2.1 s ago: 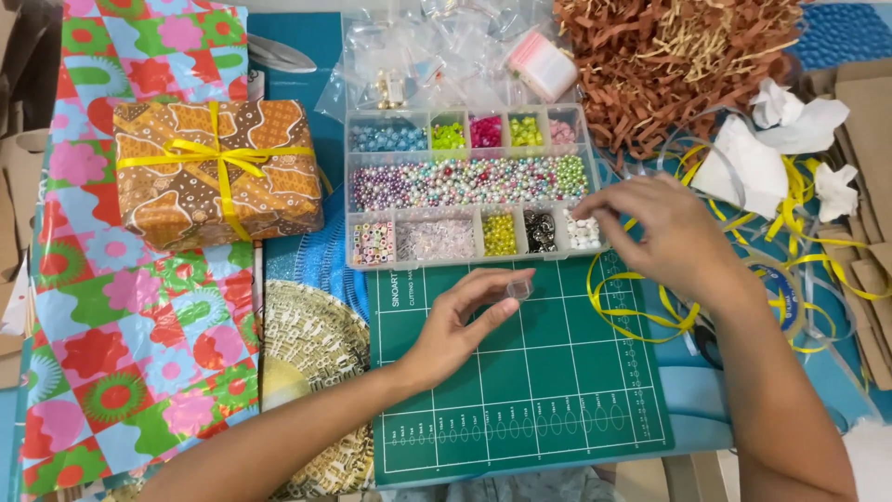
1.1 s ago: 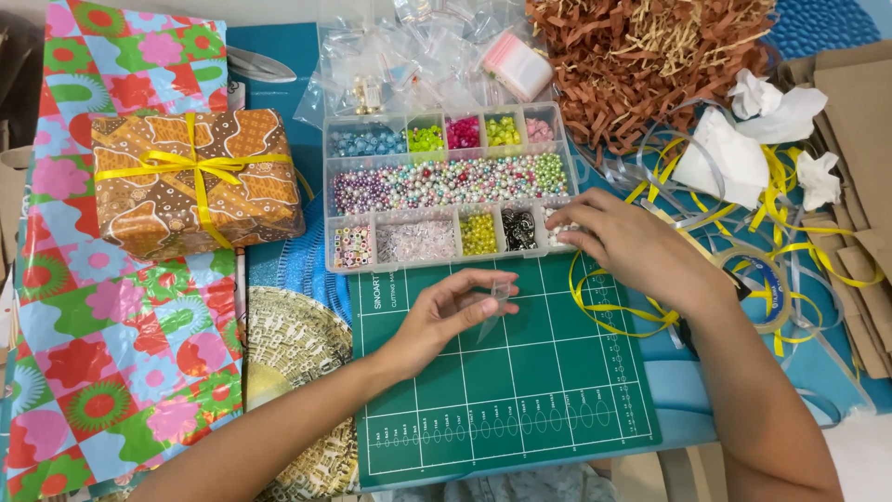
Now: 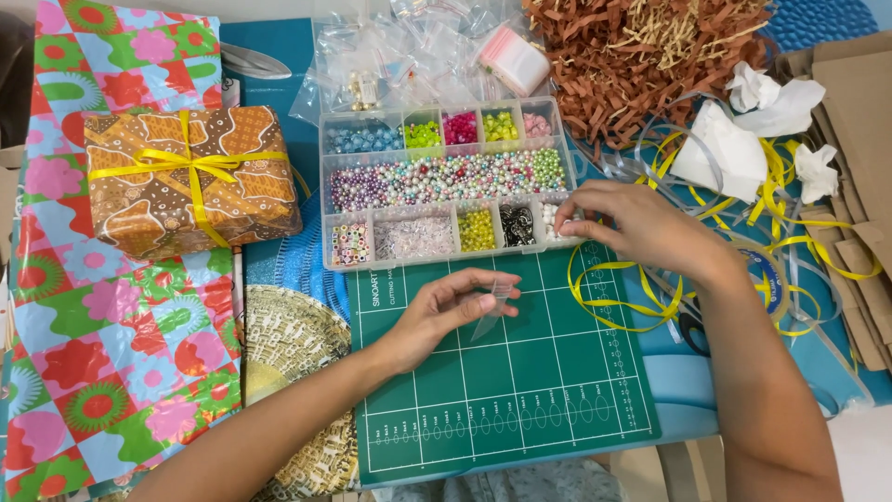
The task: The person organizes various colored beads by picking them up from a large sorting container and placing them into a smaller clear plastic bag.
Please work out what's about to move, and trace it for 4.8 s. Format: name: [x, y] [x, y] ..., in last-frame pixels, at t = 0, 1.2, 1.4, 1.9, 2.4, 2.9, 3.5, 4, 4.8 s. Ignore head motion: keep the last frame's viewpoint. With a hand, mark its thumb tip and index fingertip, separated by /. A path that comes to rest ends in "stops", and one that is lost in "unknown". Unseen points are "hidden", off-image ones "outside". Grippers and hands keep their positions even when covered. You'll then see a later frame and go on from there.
pinch of white beads: hidden hidden hidden [570, 226] [559, 222] [564, 224] [559, 223] [563, 209] [510, 276]
right hand: [565, 231]/[557, 232] [548, 234]/[551, 228] [549, 234]/[552, 232] [563, 237]/[561, 237] [552, 226]/[555, 231] [556, 228]/[556, 232] [558, 225]/[557, 229] [561, 214]/[562, 207] [512, 278]/[501, 270]

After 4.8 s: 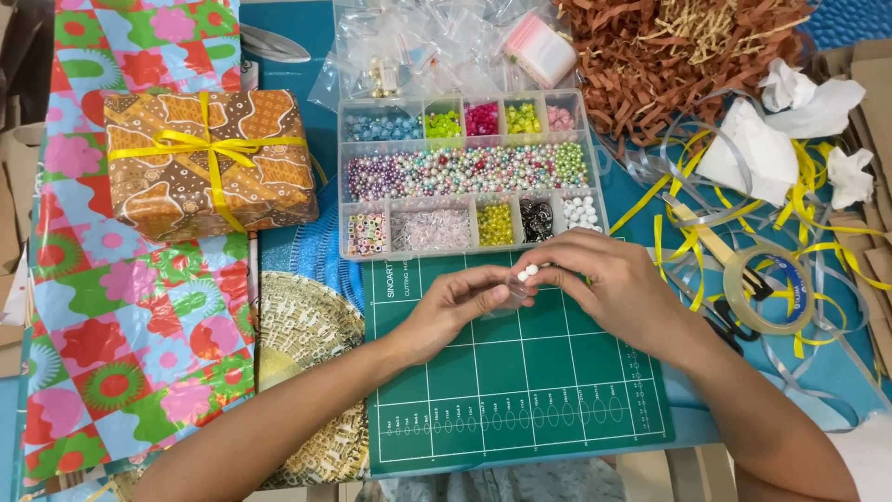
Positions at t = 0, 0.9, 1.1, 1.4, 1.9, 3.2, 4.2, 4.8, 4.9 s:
pinch of white beads: [528, 272] [527, 267] [524, 269] [520, 271] [529, 268] [501, 308] [523, 273] stops
right hand: [530, 275]/[519, 265] [533, 270]/[518, 257] [529, 271]/[513, 258] [523, 273]/[510, 260] [535, 272]/[519, 262] [540, 276]/[508, 268] [534, 281]/[505, 225] [525, 275]/[508, 200] [527, 275]/[513, 200]

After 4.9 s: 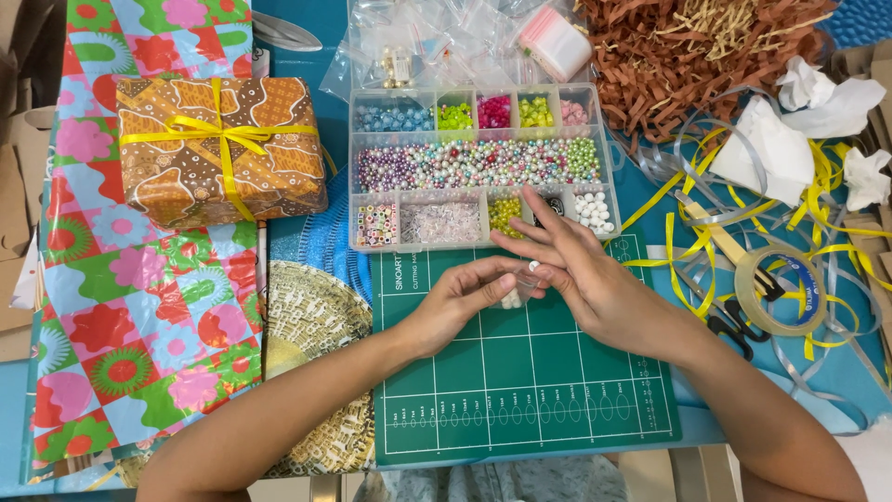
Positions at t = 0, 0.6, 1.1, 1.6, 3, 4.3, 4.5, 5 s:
pinch of white beads: [534, 265] [516, 294] [518, 284] [518, 284] [516, 286] [513, 287] [513, 287] hidden
pinch of white beads: hidden hidden hidden hidden [611, 214] [609, 211] [611, 208] [552, 254]
left hand: [512, 282]/[540, 270] [519, 268]/[548, 259] [518, 257]/[549, 249] [519, 257]/[550, 249] [519, 256]/[547, 251] [518, 258]/[547, 252] [518, 260]/[547, 252] [525, 266]/[551, 256]
right hand: [538, 270]/[527, 192] [607, 199]/[590, 196] [588, 225]/[588, 201] [573, 223]/[580, 196] [610, 220]/[588, 213] [606, 217]/[594, 206] [610, 211]/[599, 199] [557, 254]/[542, 245]

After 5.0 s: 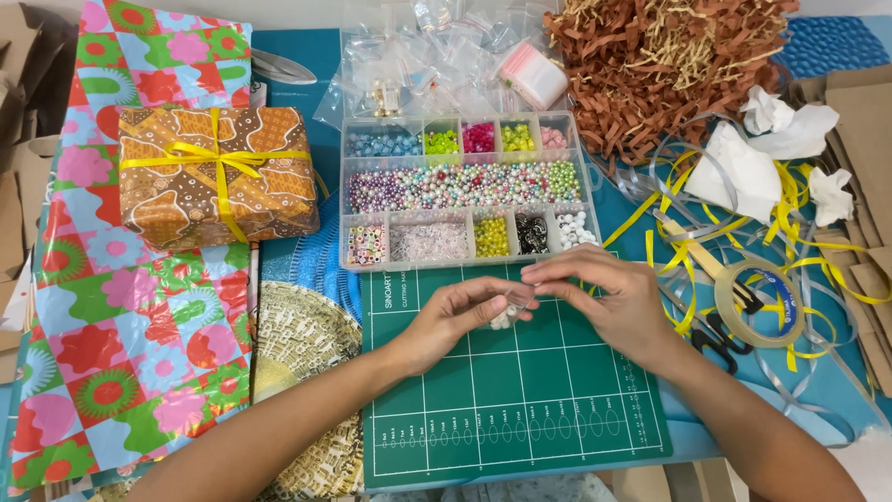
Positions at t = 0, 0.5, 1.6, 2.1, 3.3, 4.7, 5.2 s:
right hand: [539, 285]/[524, 276] [533, 292]/[513, 286] [580, 244]/[564, 216] [591, 261]/[569, 234] [585, 258]/[565, 243] [591, 256]/[581, 245] [597, 248]/[590, 244]

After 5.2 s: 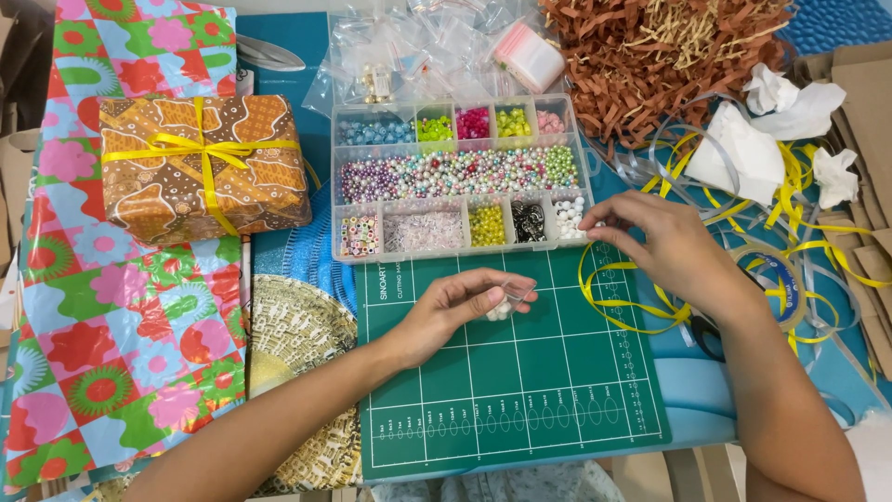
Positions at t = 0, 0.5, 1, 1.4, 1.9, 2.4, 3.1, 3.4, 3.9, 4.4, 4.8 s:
pinch of white beads: [587, 230] [573, 226] [519, 285] hidden hidden hidden hidden hidden hidden hidden hidden
pinch of white beads: hidden hidden hidden hidden hidden hidden hidden hidden [568, 230] [582, 229] [530, 277]
left hand: [500, 294]/[531, 283] [505, 289]/[531, 280] [508, 290]/[524, 278] [497, 283]/[519, 275] [526, 345]/[525, 271] [508, 290]/[530, 279] [503, 300]/[533, 288] [503, 300]/[532, 289] [501, 300]/[533, 289] [504, 301]/[534, 289] [508, 295]/[532, 286]
right hand: [595, 235]/[588, 231] [581, 229]/[574, 216] [520, 292]/[509, 269] [517, 297]/[511, 277] [531, 285]/[528, 279] [530, 295]/[526, 290] [578, 259]/[561, 234] [578, 253]/[570, 238] [580, 234]/[565, 235] [589, 235]/[577, 231] [534, 286]/[519, 266]

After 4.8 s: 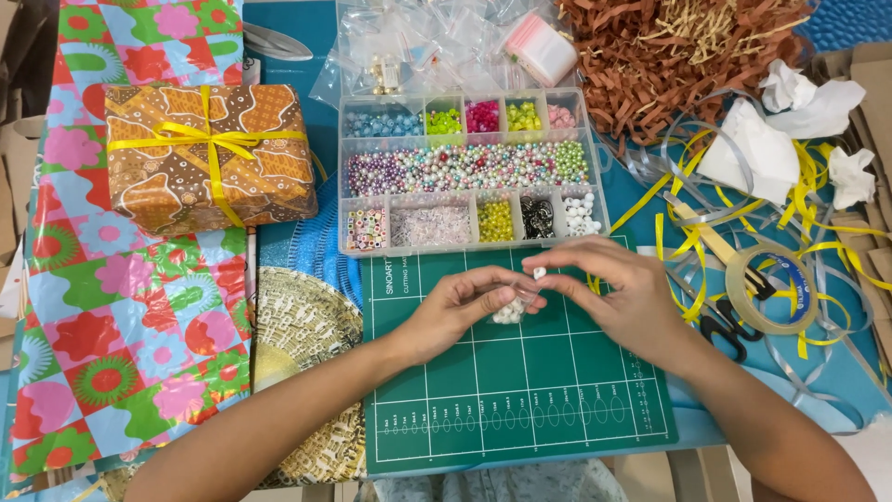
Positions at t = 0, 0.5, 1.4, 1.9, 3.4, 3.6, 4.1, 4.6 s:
small clear plastic bag: [510, 307] [510, 307] [518, 288] [521, 289] [588, 248] stops
left hand: [517, 289]/[541, 281] [513, 289]/[532, 282] [530, 321]/[544, 293] [531, 322]/[543, 285] [539, 333]/[554, 320] [528, 319]/[541, 311] [463, 60]/[461, 52] [453, 87]/[421, 62]
right hand: [543, 281]/[529, 261] [539, 289]/[521, 269] [545, 284]/[539, 273] [542, 287]/[538, 281] [600, 238]/[588, 217] [597, 234]/[594, 216] [621, 208]/[616, 192] [627, 204]/[623, 192]

